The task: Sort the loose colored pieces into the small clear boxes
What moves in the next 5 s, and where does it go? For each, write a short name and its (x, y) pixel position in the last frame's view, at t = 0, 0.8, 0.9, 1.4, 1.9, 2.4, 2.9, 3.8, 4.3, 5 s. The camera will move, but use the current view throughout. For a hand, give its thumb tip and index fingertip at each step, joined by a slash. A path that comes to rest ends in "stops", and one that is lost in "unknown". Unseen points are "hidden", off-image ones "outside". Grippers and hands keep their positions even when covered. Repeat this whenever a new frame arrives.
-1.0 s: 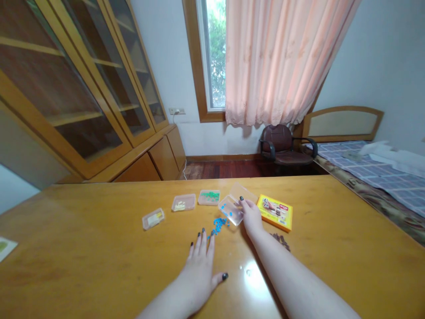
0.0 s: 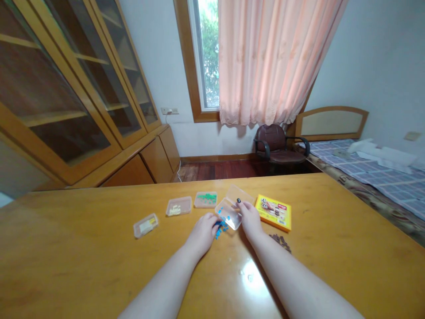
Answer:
clear plastic box with hinged lid: (231, 209) (231, 210) (231, 210) (225, 223) (234, 208) (233, 209) (232, 210) (227, 218) (232, 210) (232, 210)
bunch of small blue pieces: (220, 229) (221, 230) (220, 230) (220, 231) (221, 230) (225, 230) (221, 230) (213, 231) (216, 229) (213, 232)
left hand: (218, 226)/(223, 223) (217, 225)/(220, 224) (216, 223)/(219, 223) (217, 220)/(219, 217) (218, 224)/(222, 217) (224, 231)/(226, 229) (221, 228)/(222, 228) (211, 215)/(214, 212) (221, 229)/(222, 221) (209, 215)/(213, 215)
right hand: (239, 201)/(235, 206) (238, 202)/(235, 206) (239, 202)/(235, 206) (229, 210)/(228, 216) (241, 201)/(238, 205) (240, 202)/(236, 205) (240, 202)/(236, 205) (233, 205)/(230, 210) (239, 202)/(236, 205) (239, 202)/(235, 206)

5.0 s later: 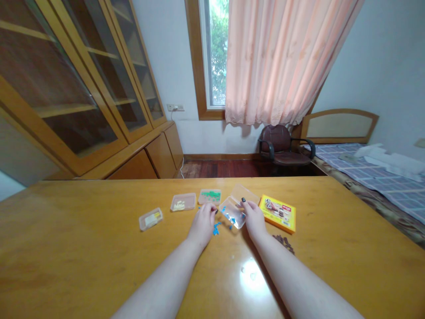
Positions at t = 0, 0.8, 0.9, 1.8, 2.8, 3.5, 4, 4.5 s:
left hand: (213, 213)/(216, 212) (219, 225)/(219, 223) (218, 224)/(218, 223) (214, 215)/(209, 211) (218, 214)/(218, 204) (220, 226)/(217, 226) (221, 230)/(215, 224) (217, 227)/(216, 226)

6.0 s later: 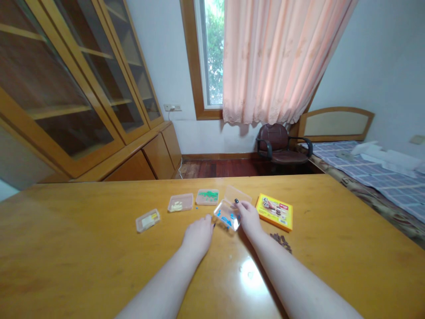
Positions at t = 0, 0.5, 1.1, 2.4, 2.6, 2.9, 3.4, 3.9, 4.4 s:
left hand: (211, 225)/(209, 225) (211, 224)/(209, 225) (206, 221)/(207, 219) (207, 213)/(212, 207) (220, 227)/(222, 211) (221, 228)/(223, 215) (214, 219)/(209, 208) (226, 235)/(224, 216) (228, 237)/(223, 216)

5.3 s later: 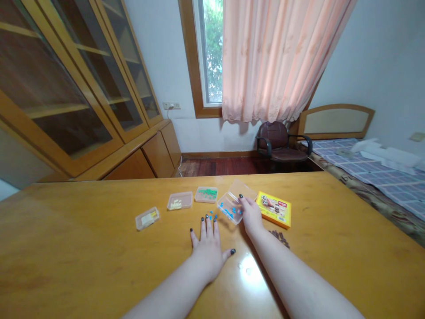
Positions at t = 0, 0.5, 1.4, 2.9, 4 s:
left hand: (231, 248)/(216, 222) (227, 236)/(217, 214) (216, 221)/(222, 214) (217, 222)/(215, 220) (216, 222)/(215, 220)

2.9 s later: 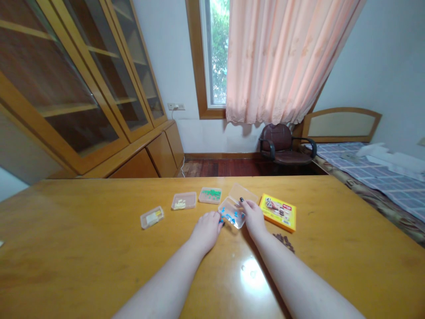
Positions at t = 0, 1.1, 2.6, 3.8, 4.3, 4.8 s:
bunch of small blue pieces: (222, 222) hidden hidden (213, 238) hidden hidden
left hand: (221, 224)/(219, 221) (220, 223)/(219, 221) (218, 220)/(217, 219) (215, 213)/(217, 216) (224, 226)/(220, 222) (220, 223)/(217, 222)

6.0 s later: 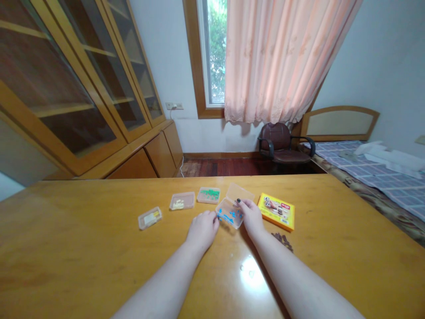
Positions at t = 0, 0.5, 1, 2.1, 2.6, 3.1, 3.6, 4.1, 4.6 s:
left hand: (216, 219)/(215, 222) (216, 219)/(215, 223) (218, 220)/(216, 223) (216, 224)/(214, 226) (224, 229)/(221, 215) (234, 252)/(221, 224) (232, 238)/(224, 217) (223, 230)/(222, 214) (218, 223)/(224, 219)

